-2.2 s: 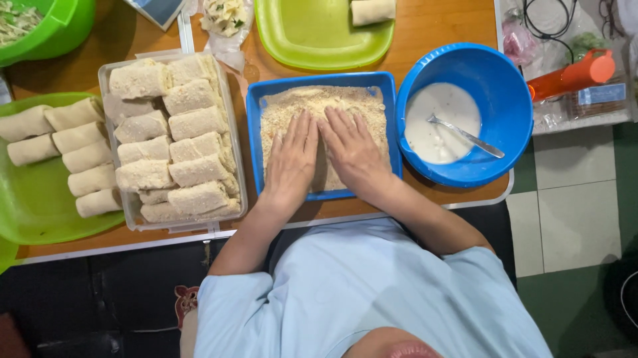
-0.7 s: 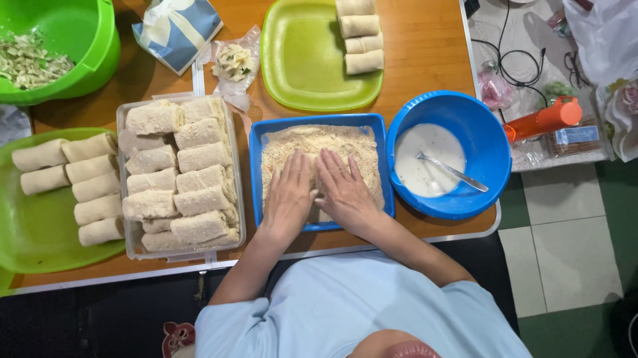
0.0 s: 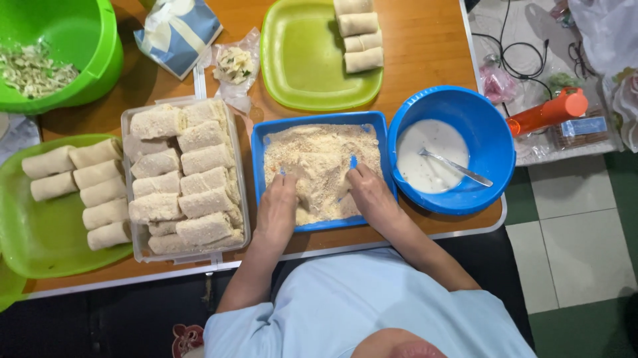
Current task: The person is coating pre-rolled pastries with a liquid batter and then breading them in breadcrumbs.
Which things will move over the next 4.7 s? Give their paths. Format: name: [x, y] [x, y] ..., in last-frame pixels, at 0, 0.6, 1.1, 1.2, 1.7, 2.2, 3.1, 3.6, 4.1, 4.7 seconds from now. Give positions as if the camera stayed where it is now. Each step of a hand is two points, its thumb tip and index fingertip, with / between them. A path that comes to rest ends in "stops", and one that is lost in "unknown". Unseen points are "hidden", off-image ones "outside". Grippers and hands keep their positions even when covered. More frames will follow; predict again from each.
left hand: [292, 196]/[289, 183] [299, 181]/[299, 157] [298, 182]/[288, 145] [297, 182]/[286, 143] [288, 185]/[284, 144] [308, 208]/[286, 163] [301, 177]/[307, 165] [301, 181]/[310, 151] [304, 183]/[306, 148] [298, 180]/[298, 143]
right hand: [353, 189]/[351, 179] [319, 174]/[318, 170] [315, 184]/[308, 155] [310, 195]/[301, 160] [306, 202]/[297, 159] [328, 206]/[335, 159] [324, 178]/[319, 171] [328, 191]/[325, 156] [320, 203]/[317, 158] [312, 208]/[311, 160]

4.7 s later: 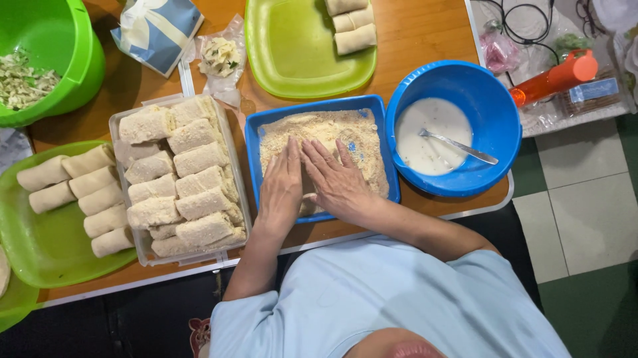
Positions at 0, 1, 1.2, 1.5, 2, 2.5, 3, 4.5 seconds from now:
left hand: [293, 172]/[289, 135] [308, 194]/[290, 158] [298, 191]/[289, 167] [293, 182]/[289, 170] [295, 173]/[299, 146] [294, 179]/[307, 150] [295, 180]/[307, 151] [299, 194]/[293, 163]
right hand: [310, 200]/[304, 151] [345, 186]/[345, 149] [356, 173]/[349, 168] [351, 165]/[348, 163] [331, 173]/[324, 141] [325, 182]/[321, 149] [325, 183]/[321, 148] [340, 175]/[334, 169]

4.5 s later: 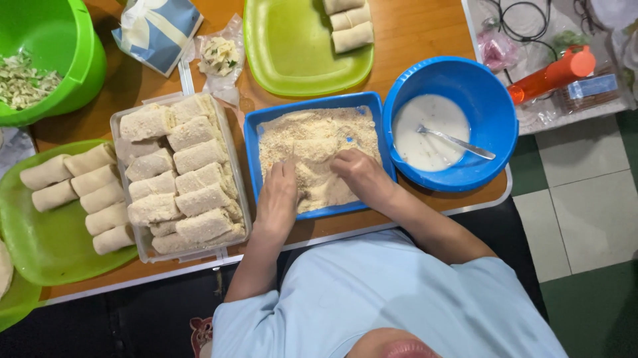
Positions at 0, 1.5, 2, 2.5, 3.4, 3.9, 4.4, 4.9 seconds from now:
left hand: [299, 195]/[293, 164] [305, 196]/[290, 162] [294, 179]/[292, 166] [287, 177]/[292, 148] [306, 197]/[278, 152] [300, 193]/[287, 172] [296, 171]/[283, 141] [307, 188]/[281, 142]
right hand: [339, 175]/[334, 170] [346, 189]/[341, 154] [340, 168]/[333, 160] [316, 189]/[306, 150] [333, 205]/[337, 145] [358, 174]/[350, 168] [320, 168]/[311, 138] [337, 188]/[344, 157]

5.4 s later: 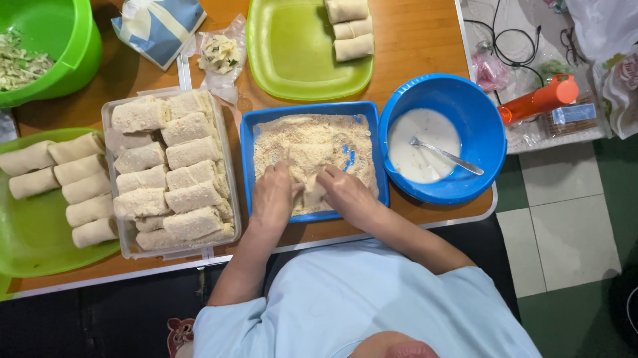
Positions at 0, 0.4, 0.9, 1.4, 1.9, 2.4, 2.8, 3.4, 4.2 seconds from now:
left hand: [299, 186]/[282, 168] [292, 173]/[281, 153] [304, 188]/[287, 148] [308, 196]/[288, 146] [286, 174]/[280, 133] [301, 200]/[286, 144] [288, 178]/[287, 131] [300, 202]/[288, 161] [292, 157]/[298, 134]
right hand: [325, 196]/[319, 179] [314, 165]/[308, 148] [320, 190]/[321, 145] [335, 193]/[334, 154] [341, 180]/[336, 175] [322, 187]/[314, 137] [325, 174]/[315, 132] [328, 199]/[320, 170] [326, 160]/[317, 136]

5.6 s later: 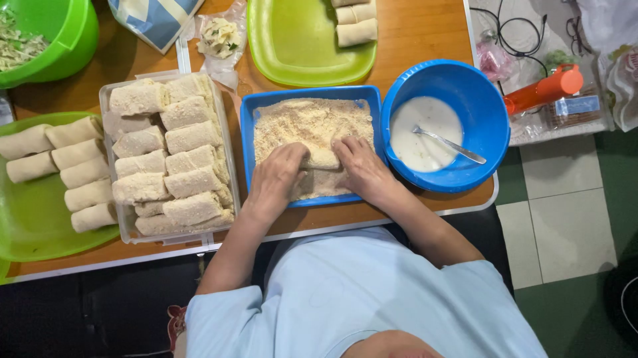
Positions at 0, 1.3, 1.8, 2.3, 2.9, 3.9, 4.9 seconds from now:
breaded pastry roll: [319, 157] [322, 150] [301, 142] [309, 146] [302, 151] [318, 141] [312, 149]
left hand: [303, 171]/[304, 155] [324, 158]/[321, 141] [299, 146]/[288, 130] [302, 153]/[294, 135] [290, 150]/[296, 135] [319, 155]/[317, 130] [311, 156]/[311, 138]
right hand: [339, 182]/[334, 146] [327, 163]/[321, 144] [333, 178]/[330, 158] [338, 166]/[335, 165] [313, 166]/[299, 145] [326, 157]/[324, 135] [338, 145]/[336, 133]

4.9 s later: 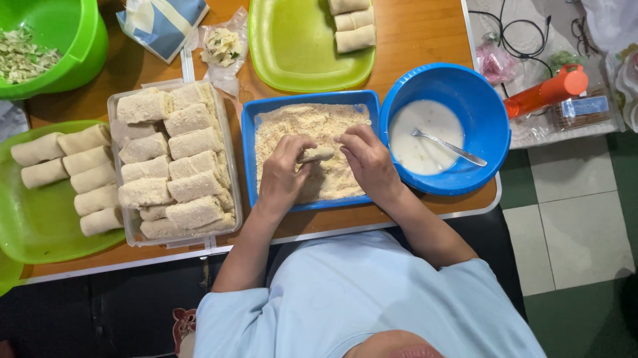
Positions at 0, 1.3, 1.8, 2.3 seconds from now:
breaded pastry roll: [315, 154] [315, 161] [310, 154] [165, 119]
left hand: [314, 161]/[314, 144] [316, 166]/[315, 147] [313, 158]/[306, 139] [162, 116]/[143, 106]

